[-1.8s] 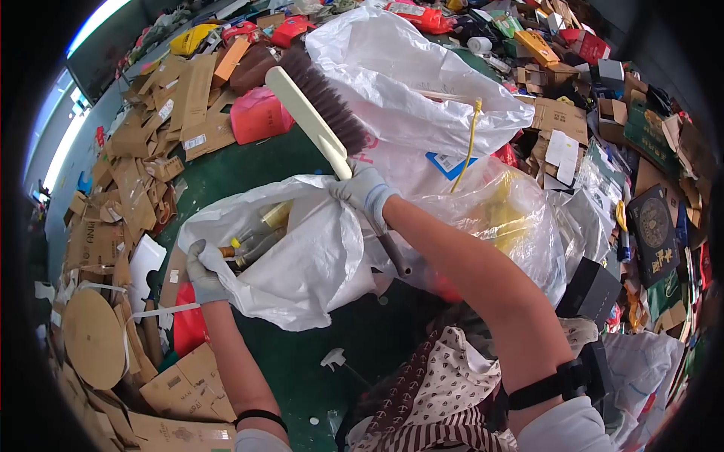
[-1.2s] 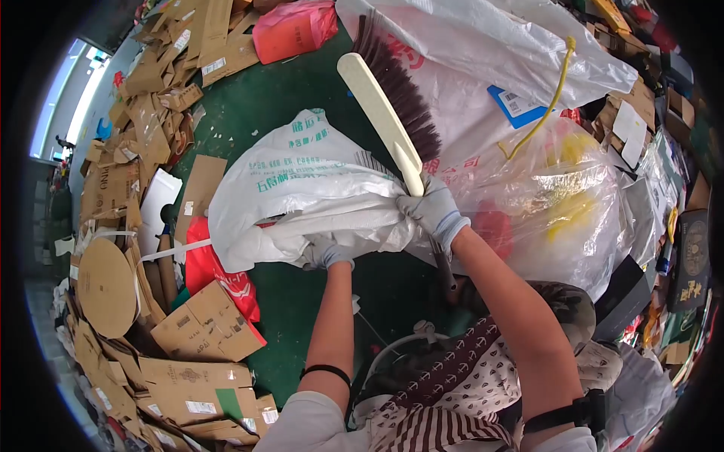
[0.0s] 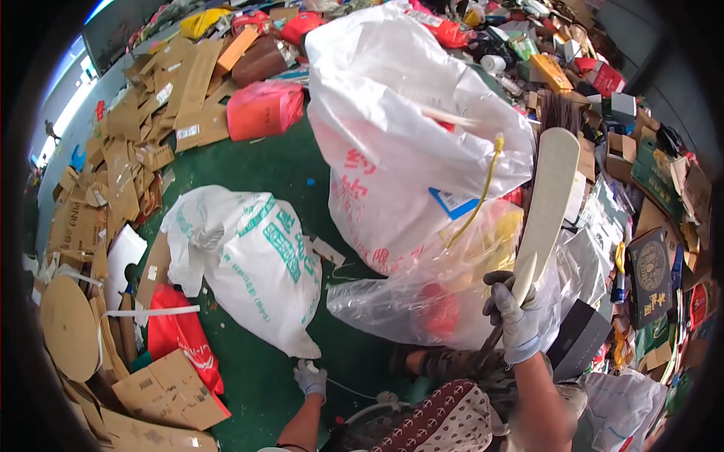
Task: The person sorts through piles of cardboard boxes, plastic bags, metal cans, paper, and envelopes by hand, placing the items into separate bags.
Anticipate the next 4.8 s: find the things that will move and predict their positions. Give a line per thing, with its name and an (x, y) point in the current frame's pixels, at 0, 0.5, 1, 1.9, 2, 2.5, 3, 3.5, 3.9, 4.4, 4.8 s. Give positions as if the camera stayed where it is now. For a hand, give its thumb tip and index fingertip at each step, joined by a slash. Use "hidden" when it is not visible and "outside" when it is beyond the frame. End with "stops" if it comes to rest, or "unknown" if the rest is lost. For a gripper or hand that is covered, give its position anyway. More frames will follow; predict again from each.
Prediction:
cream hand brush with metal handle: (532, 254) (512, 298) (591, 366) (579, 340) (574, 345) (541, 331) (436, 350) (497, 288) (623, 261) (548, 225) (511, 217)
white spray trigger with tube: (308, 367) (305, 207) (488, 109) hidden hidden hidden hidden hidden hidden hidden hidden
clear bag stuffed with plastic: (452, 288) (452, 288) (482, 282) outside (154, 442) (198, 371) (450, 451) stops
left hand: (322, 371)/(304, 359) (373, 231)/(268, 190) (454, 303)/(440, 255) unknown
right hand: (497, 285)/(495, 292) (530, 322)/(518, 325) (613, 374)/(607, 378) (585, 360)/(581, 361) (580, 364)/(576, 363) (551, 370)/(549, 369) (459, 376)/(464, 373) (538, 302)/(528, 300) (649, 300)/(644, 300) (582, 364)/(590, 356) outside

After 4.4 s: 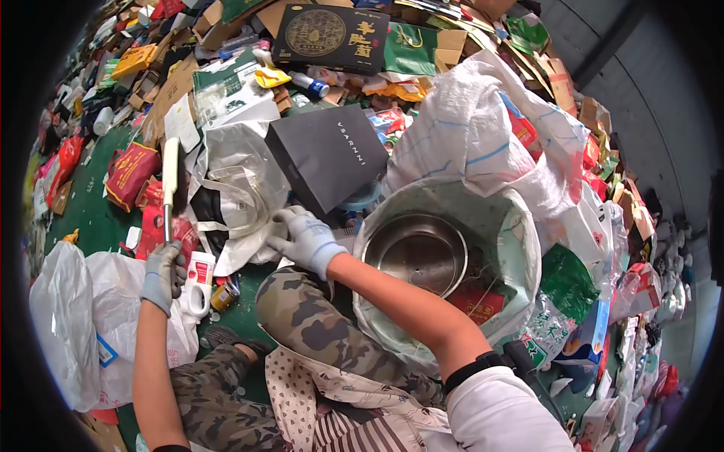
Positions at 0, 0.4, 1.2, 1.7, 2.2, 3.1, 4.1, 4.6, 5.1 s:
cream hand brush with metal handle: (169, 194) (166, 223) stops
green and white sack holding a steel bowl: (447, 266) (451, 275) (505, 304) (507, 294) stops
black paper bag: (328, 156) (328, 156) (328, 156) (328, 156) (313, 144) (242, 303) (251, 364) (240, 350) (273, 374)
left hand: (177, 243)/(176, 244) (233, 204)/(228, 184) (463, 288)/(457, 272) (384, 226)/(380, 209) (196, 266)/(203, 259) (140, 299)/(151, 295) (236, 377)/(189, 363) (266, 407)/(245, 381) (291, 421)/(295, 408)
right hand: (271, 244)/(280, 216) (426, 310)/(422, 304) (514, 348)/(521, 324) (440, 262)/(448, 228) (321, 166)/(323, 170) (308, 352)/(313, 342) (276, 376)/(254, 363) (266, 360)/(259, 350) (295, 350)/(297, 345)

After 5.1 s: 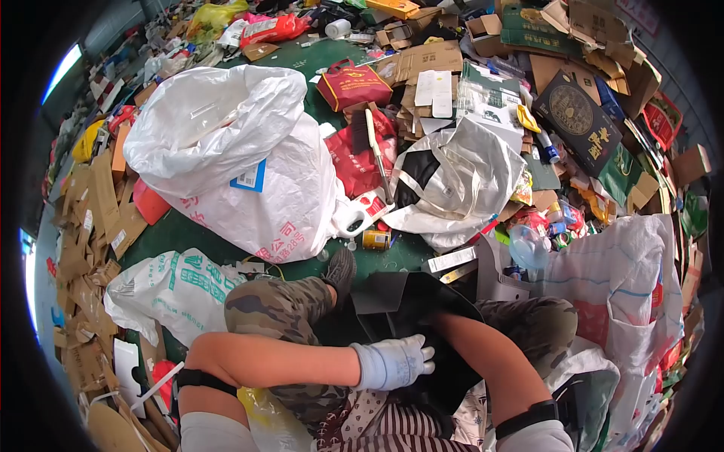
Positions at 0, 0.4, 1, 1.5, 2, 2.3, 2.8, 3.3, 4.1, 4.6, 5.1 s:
black paper bag: (413, 328) (422, 303) (445, 318) (427, 310) (386, 253) (417, 270) (433, 350) stops
glossy white tote bag: (455, 183) (455, 183) (455, 183) (455, 183) (452, 177) (488, 148) (590, 144) (424, 220) (396, 219) (485, 171) (441, 163)
left hand: (402, 373)/(416, 365) (381, 368)/(383, 366) (405, 347)/(430, 350) (407, 365)/(418, 357) (409, 332)/(413, 316) (441, 326)/(445, 307) (460, 217)/(459, 201) (390, 132)/(410, 141) (302, 139)/(327, 138) (399, 113)/(429, 128) (481, 169)/(486, 155)
right hand: (422, 325)/(424, 323) (423, 333)/(425, 331) (439, 330)/(440, 326) (503, 178)/(492, 175) (481, 193)/(487, 192) (534, 144)/(534, 143) (654, 188)/(650, 180) (449, 315)/(438, 303) (454, 315)/(440, 308) (561, 189)/(559, 183) (463, 214)/(476, 175)

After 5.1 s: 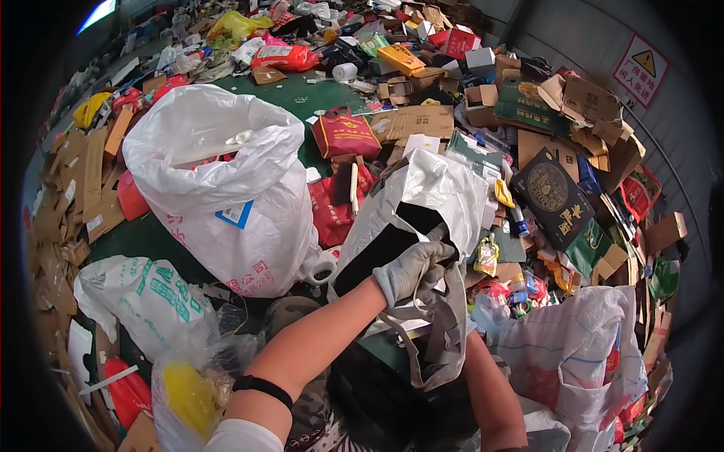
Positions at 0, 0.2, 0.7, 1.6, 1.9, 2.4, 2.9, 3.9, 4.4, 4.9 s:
glossy white tote bag: (413, 237) (418, 237) (366, 255) (391, 286) (368, 278) (517, 292) (500, 306) hidden hidden hidden
left hand: (447, 252)/(454, 237) (449, 256)/(476, 236) (338, 192)/(364, 176) (368, 225)/(381, 211) (433, 215)/(429, 226) (426, 223)/(425, 224) (451, 268)/(443, 263) unknown
right hand: (425, 287)/(443, 253) (455, 257)/(461, 244) (467, 272)/(465, 268) (532, 266)/(528, 258) (408, 274)/(414, 257) (607, 316)/(605, 315) (516, 347)/(519, 356) unknown

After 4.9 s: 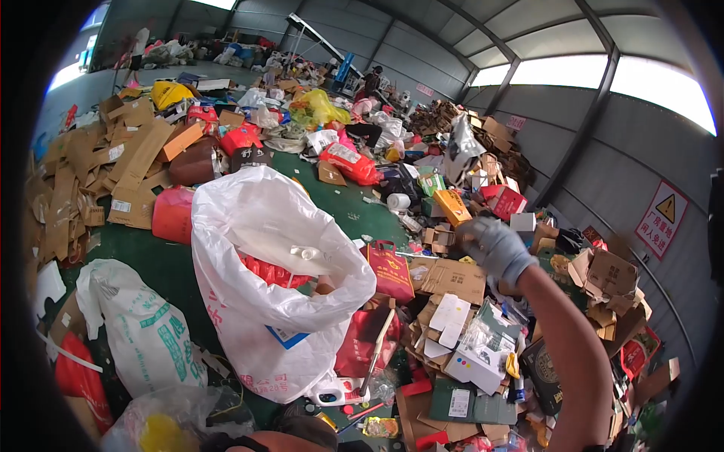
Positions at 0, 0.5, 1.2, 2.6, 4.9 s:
flattened brown carton with red tabs: (428, 424) (428, 424) (428, 424) (465, 442) hidden
left hand: outside outside outside (431, 451)/(427, 437) unknown
right hand: (457, 281)/(448, 265) outside outside (479, 445)/(481, 442) unknown

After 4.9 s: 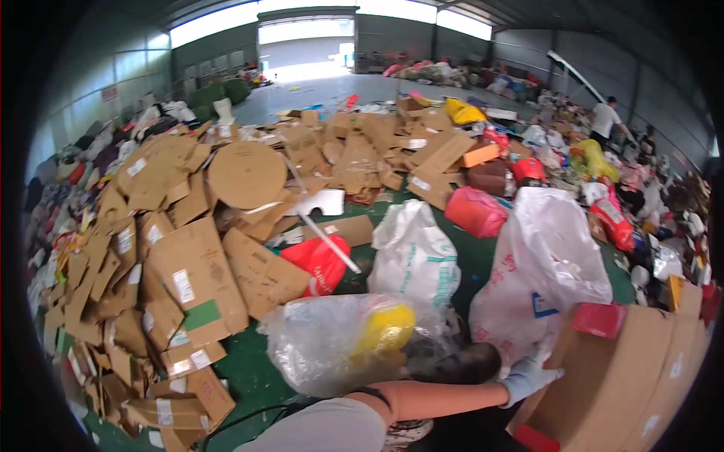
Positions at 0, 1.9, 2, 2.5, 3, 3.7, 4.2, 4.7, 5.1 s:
flattened brown carton with red tabs: hidden (615, 127) (595, 141) (600, 277) (600, 277) (600, 277) (600, 277) hidden hidden
flattened dark green carton with shipping label: (579, 449) (579, 449) (579, 449) (579, 449) (585, 448) hidden (633, 395) (626, 247) (390, 111)

